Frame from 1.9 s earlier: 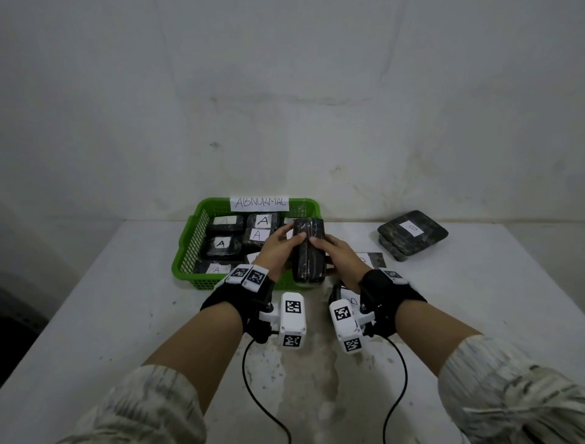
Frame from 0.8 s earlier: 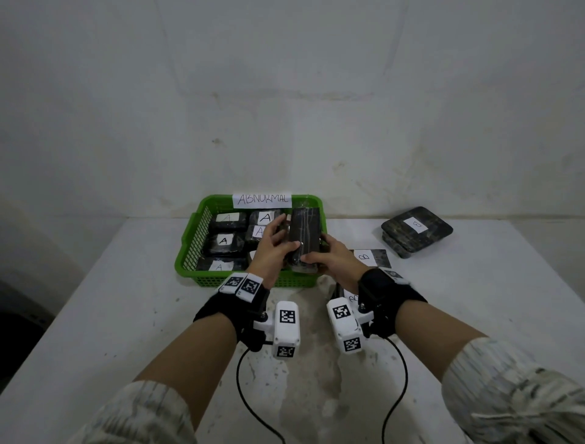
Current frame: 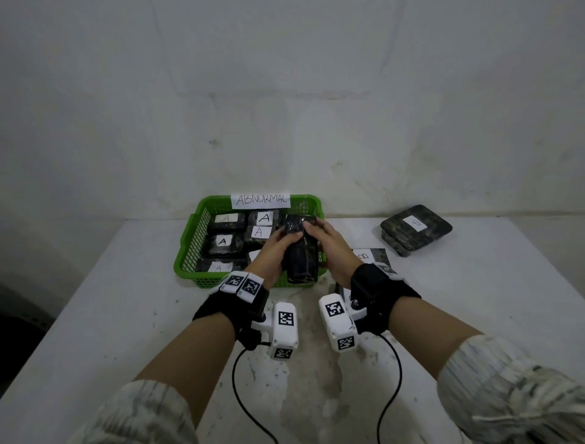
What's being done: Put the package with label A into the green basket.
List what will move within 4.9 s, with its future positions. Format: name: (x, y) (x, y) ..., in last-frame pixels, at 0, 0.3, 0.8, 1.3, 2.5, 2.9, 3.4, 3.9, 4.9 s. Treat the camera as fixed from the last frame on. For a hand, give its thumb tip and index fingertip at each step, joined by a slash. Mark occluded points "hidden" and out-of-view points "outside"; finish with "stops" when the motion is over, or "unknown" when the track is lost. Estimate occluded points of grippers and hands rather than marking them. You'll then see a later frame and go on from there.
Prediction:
small black wrapped package labeled A: (302, 249) (296, 246) (303, 251) (303, 250) (301, 238) (295, 247) (293, 244) (293, 235) (300, 230)
left hand: (301, 234)/(303, 227) (296, 229)/(302, 230) (300, 230)/(292, 224) (298, 235)/(295, 225) (287, 234)/(287, 222) (295, 225)/(296, 227) (291, 225)/(293, 222) (291, 240)/(294, 224) (292, 237)/(285, 215)
right hand: (305, 223)/(303, 217) (314, 218)/(307, 215) (307, 226)/(306, 219) (306, 239)/(301, 225) (311, 228)/(314, 214) (304, 224)/(309, 216) (296, 233)/(297, 215) (296, 248)/(297, 221) (299, 243)/(293, 236)

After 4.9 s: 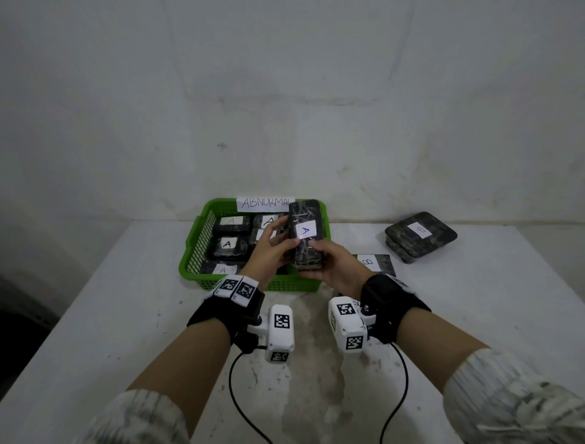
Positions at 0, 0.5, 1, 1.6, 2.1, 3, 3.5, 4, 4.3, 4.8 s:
small black wrapped package labeled A: (306, 234) (304, 245) (303, 263) (310, 247) (309, 247) (292, 253) (283, 246) (285, 245) (305, 253) (298, 260)
left hand: (298, 241)/(291, 219) (299, 238)/(290, 218) (296, 231)/(293, 227) (307, 258)/(305, 225) (306, 262)/(305, 228) (280, 234)/(278, 223) (266, 238)/(278, 249) (263, 243)/(263, 246) (276, 257)/(274, 262) (260, 266)/(249, 269)
right hand: (305, 246)/(299, 240) (299, 250)/(300, 240) (301, 242)/(301, 240) (315, 227)/(297, 231) (303, 232)/(300, 227) (314, 221)/(297, 228) (288, 239)/(285, 229) (305, 241)/(302, 233) (318, 239)/(329, 239) (306, 245)/(328, 247)

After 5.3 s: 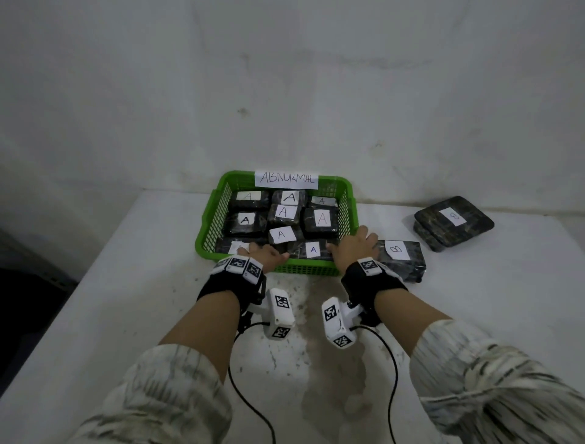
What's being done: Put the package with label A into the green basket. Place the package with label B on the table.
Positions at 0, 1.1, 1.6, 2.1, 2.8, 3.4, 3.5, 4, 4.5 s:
large flat black package labeled B: (453, 222) (453, 222) (457, 220) (441, 211) (391, 214) (376, 222) (376, 222) (381, 223) (382, 230)
left hand: (286, 257)/(274, 260) (362, 235)/(342, 230) unknown
right hand: (330, 243)/(345, 251) (418, 243)/(439, 241) (442, 228)/(440, 240) (447, 209)/(449, 226) (408, 227)/(405, 216) (375, 257)/(394, 221) (376, 258)/(394, 221) (379, 252)/(385, 228) (386, 244)/(378, 237)

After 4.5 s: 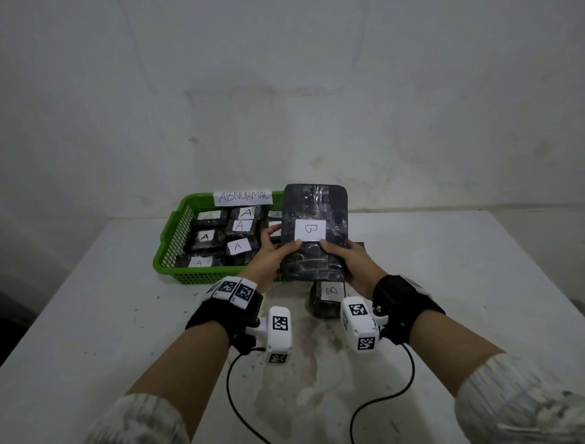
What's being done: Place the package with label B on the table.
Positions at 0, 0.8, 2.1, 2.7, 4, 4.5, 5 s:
large flat black package labeled B: (314, 232) (309, 245) (311, 258) (316, 248) (309, 256) (308, 247) (300, 238)
left hand: (300, 242)/(283, 227) (298, 236)/(284, 229) (294, 221)/(297, 223) (301, 216)/(288, 224) (296, 225)/(286, 211) (292, 238)/(285, 225) (287, 248)/(281, 229)
right hand: (319, 244)/(317, 240) (310, 249)/(315, 235) (313, 220)/(307, 220) (310, 218)/(335, 203) (306, 223)/(317, 222) (304, 230)/(320, 217) (296, 255)/(314, 219)

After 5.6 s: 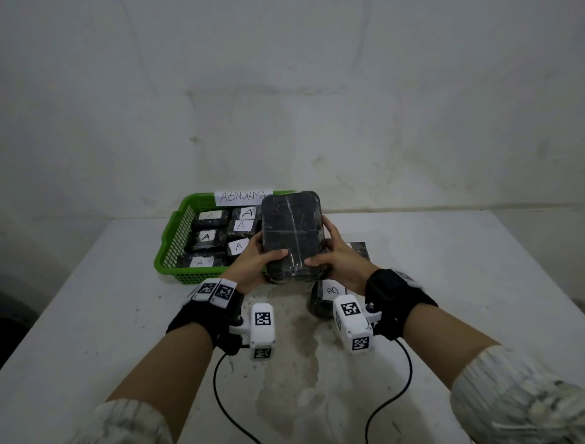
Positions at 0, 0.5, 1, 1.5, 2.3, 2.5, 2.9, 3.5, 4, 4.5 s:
large flat black package labeled B: (293, 235) (296, 238) (301, 249) (299, 238) (294, 234) (292, 232) (310, 238) (309, 254) (306, 249) (302, 251)
left hand: (288, 253)/(277, 233) (286, 249)/(267, 220) (309, 217)/(283, 206) (305, 218)/(281, 202) (293, 233)/(277, 213) (305, 232)/(269, 213) (287, 208)/(283, 195) (303, 221)/(299, 198) (302, 240)/(303, 215) (296, 242)/(292, 217)
right hand: (307, 263)/(317, 216) (317, 221)/(315, 227) (308, 207)/(301, 214) (303, 223)/(293, 214) (299, 256)/(290, 233) (306, 257)/(309, 218) (326, 230)/(310, 235) (306, 216)/(319, 213) (304, 232)/(322, 220) (295, 251)/(320, 224)

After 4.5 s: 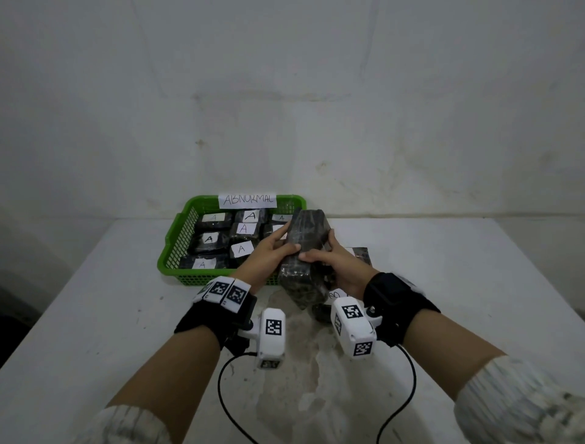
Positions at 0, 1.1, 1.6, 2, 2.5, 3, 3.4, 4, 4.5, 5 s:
large flat black package labeled B: (305, 255) (300, 242) (301, 241) (313, 231) (309, 231) (307, 228) (307, 229) (292, 226) (263, 272) (227, 314)
left hand: (299, 246)/(296, 221) (296, 228)/(294, 207) (297, 251)/(296, 229) (310, 263)/(301, 224) (303, 232)/(302, 208) (305, 231)/(306, 206) (282, 220)/(276, 201) (266, 241)/(243, 233) (236, 249)/(231, 243) (193, 318)/(197, 320)
right hand: (298, 256)/(323, 229) (300, 253)/(315, 228) (318, 250)/(321, 220) (306, 211)/(324, 206) (309, 216)/(313, 205) (323, 200)/(314, 204) (348, 207)/(328, 211) (312, 235)/(321, 232) (282, 268)/(282, 263) (270, 317)/(268, 320)

